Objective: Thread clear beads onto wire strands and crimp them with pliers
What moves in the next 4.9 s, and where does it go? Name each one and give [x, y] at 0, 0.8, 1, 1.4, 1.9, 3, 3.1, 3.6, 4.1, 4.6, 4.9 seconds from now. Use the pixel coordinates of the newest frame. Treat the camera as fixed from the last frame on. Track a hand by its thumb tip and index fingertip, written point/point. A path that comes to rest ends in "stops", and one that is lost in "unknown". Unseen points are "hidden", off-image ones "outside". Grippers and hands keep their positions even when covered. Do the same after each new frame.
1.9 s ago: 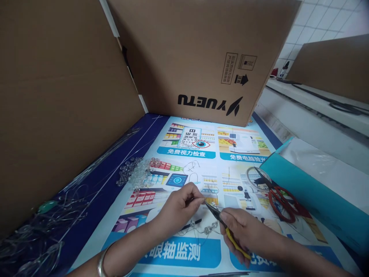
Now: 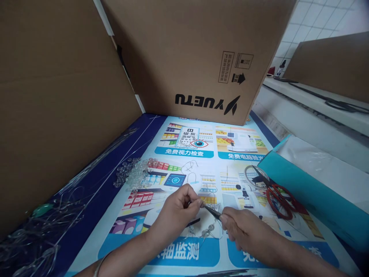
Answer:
yellow-handled needle-nose pliers: [223, 219] [222, 218] [222, 218] [222, 217] [224, 222] [228, 209] [234, 204] [235, 201] [232, 203] [229, 213] [229, 216]
left hand: [202, 201]/[196, 203] [203, 199]/[195, 202] [203, 199]/[195, 203] [202, 201]/[195, 206] [202, 197]/[196, 202] [199, 194]/[196, 198] [199, 195]/[197, 198] [199, 196]/[200, 200] [201, 200]/[200, 206] [203, 205]/[205, 211] [204, 206]/[206, 212]
right hand: [221, 215]/[228, 231] [222, 212]/[226, 229] [222, 212]/[226, 228] [222, 213]/[226, 227] [220, 211]/[223, 231] [225, 206]/[227, 222] [225, 209]/[228, 211] [229, 203]/[227, 201] [230, 205]/[235, 210] [227, 217]/[232, 217] [226, 219]/[232, 220]

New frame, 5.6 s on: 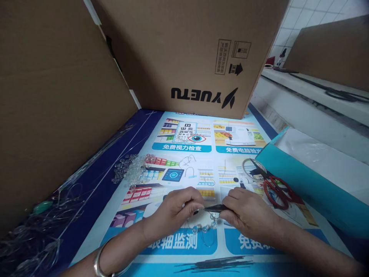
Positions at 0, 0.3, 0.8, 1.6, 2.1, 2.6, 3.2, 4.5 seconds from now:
yellow-handled needle-nose pliers: [225, 209] [225, 209] [225, 211] [226, 210] [225, 209] [227, 206] [231, 197] [225, 191]
wire strand with clear beads: [208, 225] [208, 226] [209, 228] [209, 226] [210, 228] [210, 217] [211, 224] [210, 220]
left hand: [200, 203]/[203, 208] [200, 204]/[203, 208] [200, 204]/[204, 209] [200, 207]/[207, 207] [202, 205]/[204, 207] [199, 206]/[201, 211] [201, 191]/[203, 202] [195, 210]/[199, 199]
right hand: [221, 213]/[228, 212] [221, 214]/[228, 213] [222, 215]/[229, 217] [224, 214]/[229, 214] [223, 212]/[230, 213] [225, 210]/[233, 205] [222, 202]/[228, 200] [218, 193]/[222, 198]

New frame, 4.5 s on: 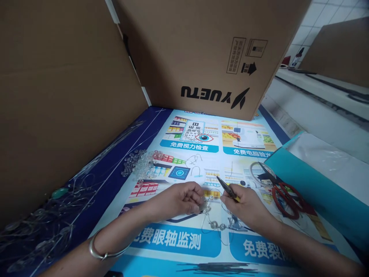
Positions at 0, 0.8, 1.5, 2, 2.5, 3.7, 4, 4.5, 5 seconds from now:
yellow-handled needle-nose pliers: [232, 194] [233, 191] [231, 194] [234, 207] [226, 189] [221, 215] [227, 209] [234, 186] [240, 191]
wire strand with clear beads: [216, 223] [215, 220] [214, 223] [216, 228] [213, 227] [214, 231] [213, 226] [215, 219] [215, 218]
left hand: [200, 210]/[205, 200] [198, 198]/[199, 192] [196, 191]/[198, 186] [200, 195]/[202, 188] [200, 193]/[202, 186] [199, 195]/[203, 186] [197, 193]/[201, 185] stops
right hand: [224, 196]/[228, 201] [224, 194]/[227, 199] [224, 199]/[230, 205] [229, 211]/[241, 217] [220, 196]/[218, 193] [223, 221]/[222, 216] [221, 219]/[216, 215] [227, 192]/[227, 195] [233, 193]/[238, 184]

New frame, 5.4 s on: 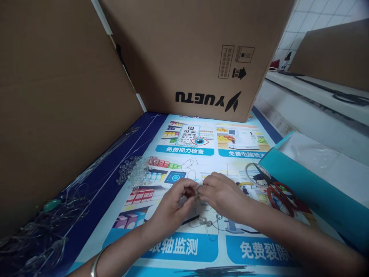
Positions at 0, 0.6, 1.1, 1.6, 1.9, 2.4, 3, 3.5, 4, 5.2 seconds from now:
wire strand with clear beads: [210, 220] [212, 220] [212, 218] [212, 225] [209, 229] [203, 227] [203, 227] [205, 224] [206, 226] [206, 231]
left hand: [193, 197]/[198, 187] [195, 191]/[199, 186] [203, 202]/[200, 195] [204, 202]/[202, 200] [202, 199]/[198, 205] [199, 196]/[195, 203] [199, 198]/[195, 204] [196, 193]/[193, 202] [199, 195]/[196, 204] [203, 198]/[198, 202]
right hand: [203, 196]/[202, 196] [206, 191]/[205, 195] [211, 188]/[210, 191] [208, 195]/[205, 199] [207, 198]/[205, 201] [208, 229]/[208, 222] [209, 227]/[207, 221] [212, 199]/[217, 208] [212, 198]/[211, 199] [207, 199]/[204, 195]

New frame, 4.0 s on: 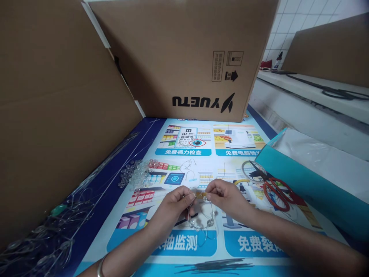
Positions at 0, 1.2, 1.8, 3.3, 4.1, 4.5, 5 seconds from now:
yellow-handled needle-nose pliers: [236, 184] [236, 184] [236, 184] [236, 184] [236, 184] [236, 184] [227, 189]
wire strand with clear beads: [204, 221] [203, 226] [204, 228] [204, 228] [205, 228] [206, 229] [203, 227]
left hand: [196, 192]/[194, 201] [199, 195]/[195, 199] [201, 198]/[195, 201] [201, 198]/[195, 202] [202, 198]/[196, 201] [200, 193]/[198, 200] [196, 193]/[194, 201]
right hand: [208, 195]/[208, 196] [203, 196]/[202, 192] [203, 200]/[202, 196] [206, 196]/[207, 199] [204, 195]/[205, 199] [204, 196]/[205, 199] [224, 193]/[219, 185]

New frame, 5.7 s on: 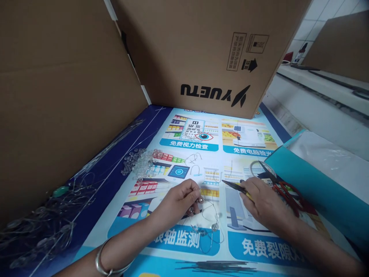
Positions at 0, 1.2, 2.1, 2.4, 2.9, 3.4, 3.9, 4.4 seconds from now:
yellow-handled needle-nose pliers: [242, 189] [229, 205] stops
left hand: [201, 191]/[199, 196] [201, 194]/[200, 200] [201, 194]/[202, 201] [202, 195]/[201, 201] [202, 197]/[202, 202] stops
right hand: [243, 195]/[240, 187] [228, 209]/[227, 207] [229, 212]/[229, 211] [229, 211]/[228, 209] [229, 210]/[228, 210] [229, 210]/[227, 209] [231, 210]/[230, 209] [230, 213]/[230, 212]

